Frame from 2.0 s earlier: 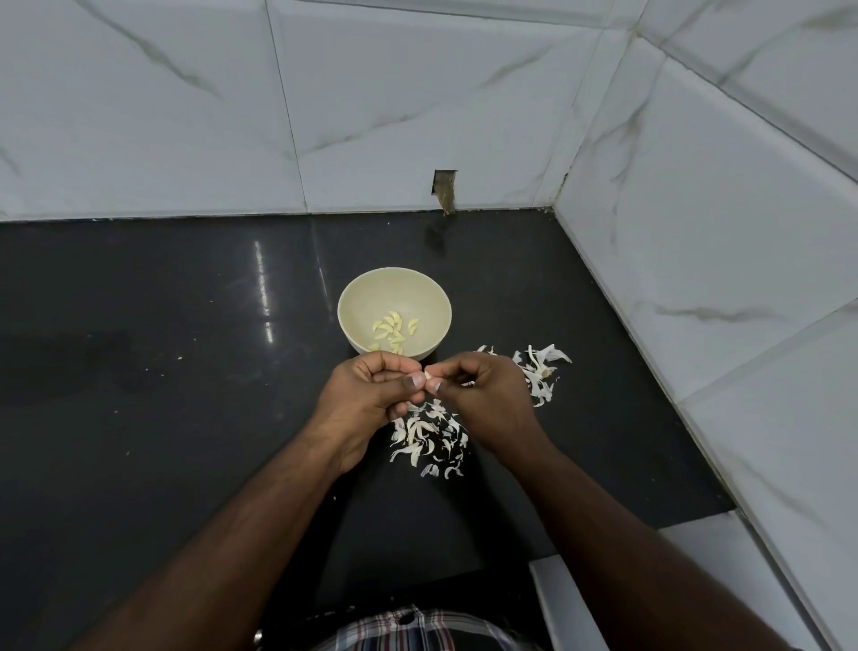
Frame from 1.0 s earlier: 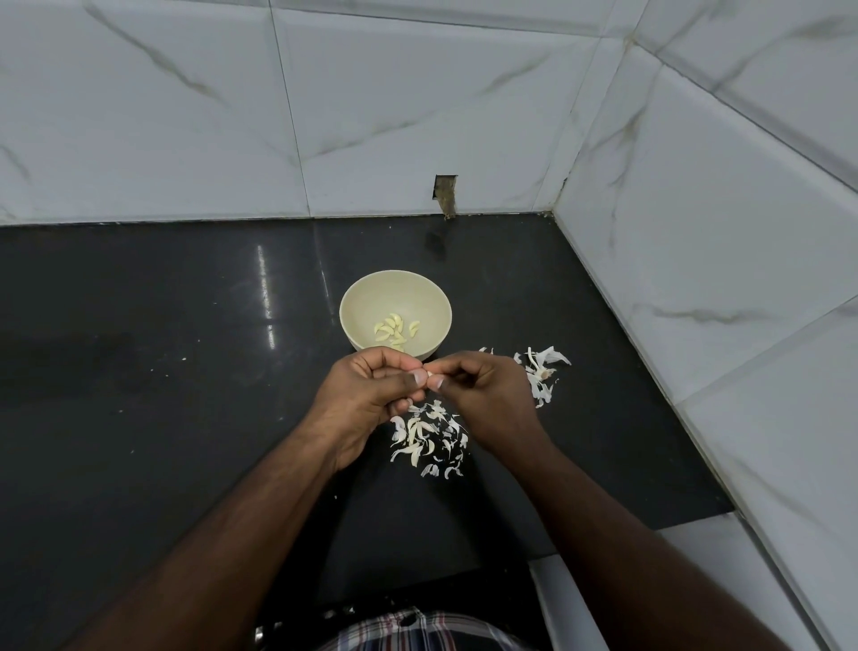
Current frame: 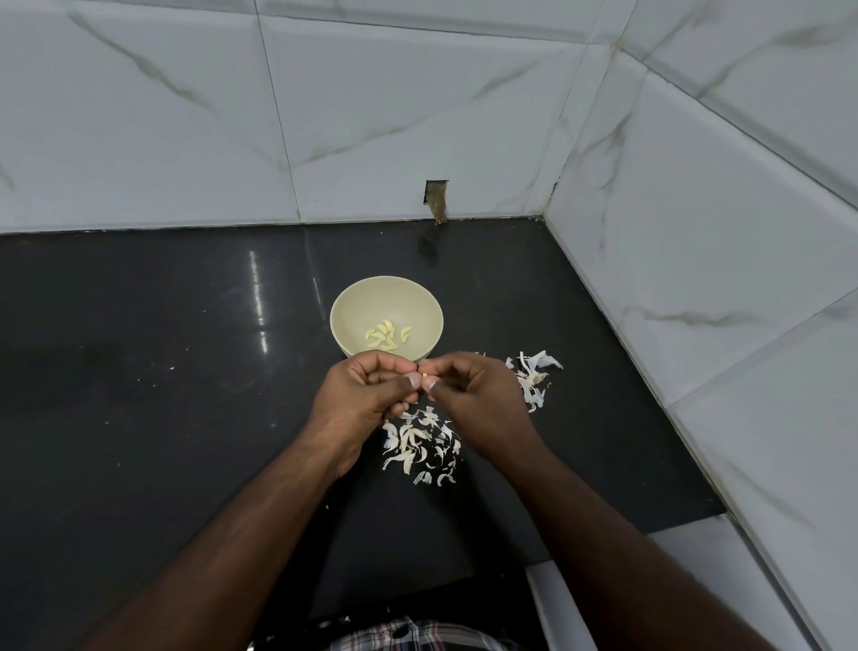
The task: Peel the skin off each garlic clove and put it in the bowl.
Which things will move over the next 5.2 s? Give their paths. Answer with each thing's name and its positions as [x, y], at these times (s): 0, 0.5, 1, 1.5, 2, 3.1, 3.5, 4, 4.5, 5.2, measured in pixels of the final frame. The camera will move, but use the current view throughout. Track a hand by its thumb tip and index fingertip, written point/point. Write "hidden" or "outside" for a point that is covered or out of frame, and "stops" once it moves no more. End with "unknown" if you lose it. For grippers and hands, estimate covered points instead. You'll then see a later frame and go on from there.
left hand: [421, 379]/[417, 371] [425, 378]/[422, 373] [422, 375]/[424, 373] [422, 380]/[423, 368] [428, 389]/[424, 379] [434, 394]/[431, 381] [425, 385]/[421, 373] [430, 386]/[428, 378] [423, 387]/[427, 381] [425, 381]/[426, 371]
right hand: [425, 380]/[417, 376] [429, 381]/[422, 375] [430, 381]/[420, 368] [430, 375]/[423, 365] [437, 382]/[434, 369] [430, 394]/[442, 377] [472, 373]/[469, 366] [438, 384]/[433, 385] [437, 395]/[431, 393] [436, 381]/[433, 385]

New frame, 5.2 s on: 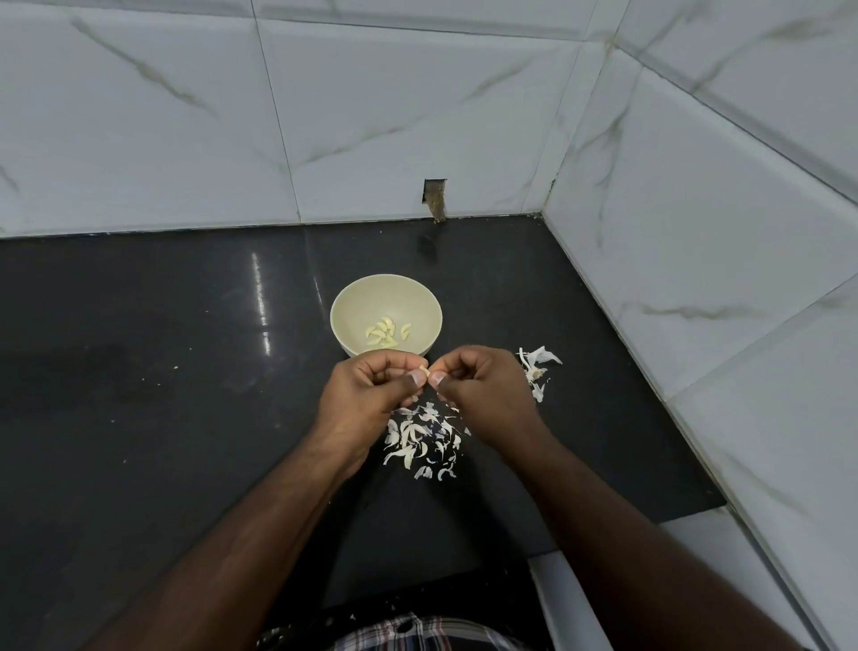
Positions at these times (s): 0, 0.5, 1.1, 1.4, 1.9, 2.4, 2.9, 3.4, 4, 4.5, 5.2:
small garlic clove: [425, 372] [426, 374] [426, 373] [426, 371] [427, 372] [431, 374] [435, 384] [432, 380] [429, 383] [429, 379] [412, 358]
left hand: [423, 377]/[424, 367] [422, 374]/[427, 367] [419, 374]/[423, 362] [420, 374]/[424, 365] [419, 375]/[424, 365] [425, 377]/[430, 366] [426, 388]/[434, 378] [427, 382]/[433, 370] [429, 390]/[432, 372] [424, 385]/[425, 374] [407, 363]/[410, 354]
right hand: [434, 376]/[431, 381] [433, 386]/[428, 383] [436, 374]/[426, 377] [433, 375]/[428, 377] [434, 378]/[432, 378] [436, 379]/[437, 382] [447, 389]/[440, 390] [445, 383]/[437, 385] [439, 384]/[436, 388] [457, 376]/[454, 381] [479, 370]/[482, 384]

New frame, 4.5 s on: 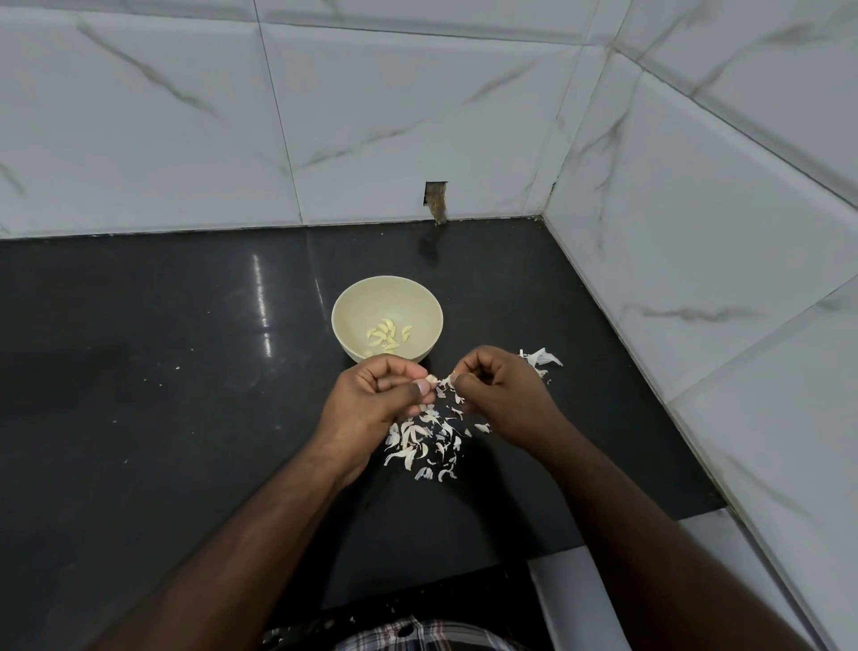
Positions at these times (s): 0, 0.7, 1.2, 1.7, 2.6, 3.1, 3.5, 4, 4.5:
small garlic clove: [430, 380] [413, 359] [384, 335] hidden hidden hidden hidden hidden hidden
pinkish garlic clove: hidden hidden hidden hidden [392, 429] [392, 426] [387, 425] [406, 410] [420, 402]
left hand: [426, 386]/[426, 375] [409, 364]/[412, 355] [377, 338]/[384, 328] [390, 357]/[394, 356] [387, 434]/[399, 420] [390, 430]/[385, 423] [383, 432]/[379, 415] [406, 410]/[407, 401] [421, 404]/[424, 393]
right hand: [458, 378]/[456, 382] [480, 371]/[484, 385] [465, 428]/[454, 427] [473, 421]/[465, 405] [419, 449]/[417, 446] [396, 424]/[390, 414] [388, 432]/[386, 411] [406, 411]/[405, 404] [452, 403]/[443, 394]

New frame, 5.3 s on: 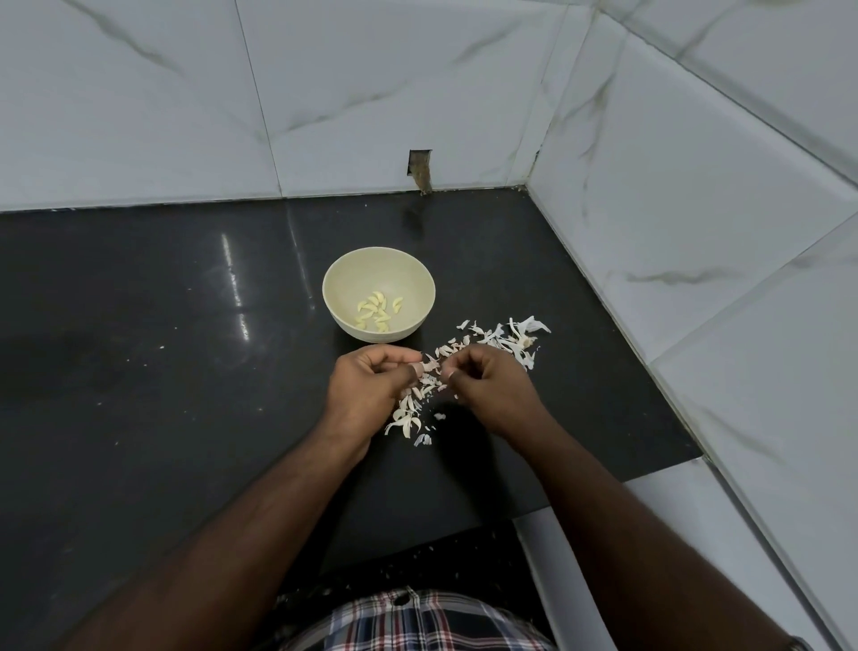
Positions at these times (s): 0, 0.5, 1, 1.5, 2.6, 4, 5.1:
pinkish garlic clove: [421, 368] [434, 361] [423, 365] [421, 363] [418, 363] [418, 365] [414, 349]
left hand: [421, 371]/[419, 361] [399, 374]/[410, 364] [417, 365]/[424, 364] [414, 362]/[419, 362] [417, 370]/[418, 353] [421, 369]/[421, 356] [413, 352]/[414, 341]
right hand: [443, 371]/[442, 374] [430, 371]/[433, 358] [422, 374]/[429, 367] [419, 374]/[418, 359] [425, 362]/[432, 348] [425, 365]/[431, 353] [419, 358]/[415, 351]

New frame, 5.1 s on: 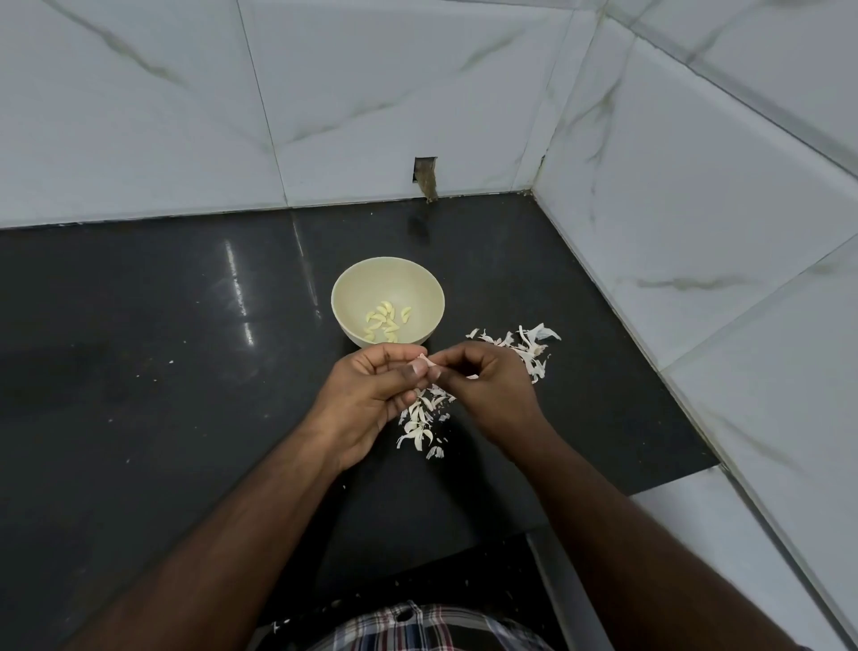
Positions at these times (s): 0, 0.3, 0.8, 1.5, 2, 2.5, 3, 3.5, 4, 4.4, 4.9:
pinkish garlic clove: [426, 362] [422, 372] [426, 374] [427, 370] [432, 383] [432, 371] [431, 378] [420, 362] [428, 365] [433, 370] [435, 363]
left hand: [425, 366]/[425, 354] [423, 377]/[427, 368] [425, 369]/[429, 372] [425, 376]/[425, 363] [434, 388]/[433, 374] [431, 381]/[429, 369] [434, 382]/[430, 371] [420, 370]/[421, 353] [426, 374]/[426, 358] [429, 375]/[437, 358] [432, 370]/[434, 353]
right hand: [431, 371]/[427, 365] [424, 381]/[428, 385] [431, 376]/[434, 378] [433, 369]/[427, 368] [439, 380]/[445, 387] [447, 377]/[441, 375] [445, 375]/[440, 383] [454, 366]/[449, 379] [437, 362]/[431, 368] [441, 369]/[442, 377] [445, 368]/[452, 377]

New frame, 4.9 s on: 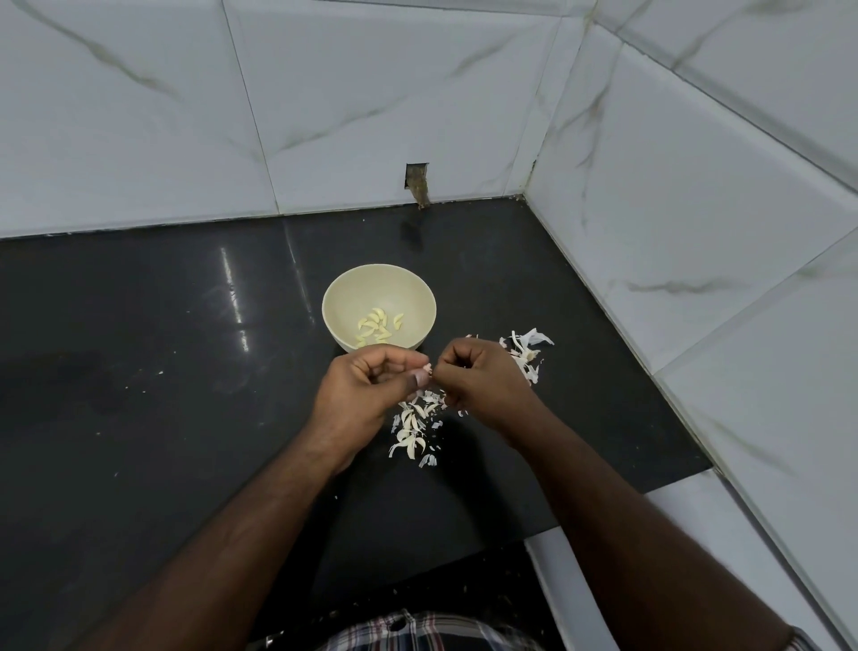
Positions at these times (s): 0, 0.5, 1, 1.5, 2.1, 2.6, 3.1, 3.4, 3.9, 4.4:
pinkish garlic clove: [426, 370] [418, 366] [419, 370] [424, 379] [435, 386] [440, 379] [446, 378] [434, 383] [421, 385] [422, 382]
left hand: [423, 378]/[425, 360] [415, 370]/[415, 360] [420, 371]/[419, 364] [425, 382]/[429, 377] [430, 386]/[438, 370] [431, 380]/[437, 367] [444, 381]/[445, 367] [434, 387]/[435, 368] [424, 390]/[415, 373] [418, 384]/[414, 370]
right hand: [437, 375]/[444, 385] [447, 369]/[439, 355] [424, 373]/[425, 375] [432, 394]/[432, 393] [438, 386]/[437, 399] [448, 387]/[443, 385] [456, 372]/[454, 363] [469, 357]/[461, 352] [427, 382]/[427, 373] [428, 378]/[423, 381]

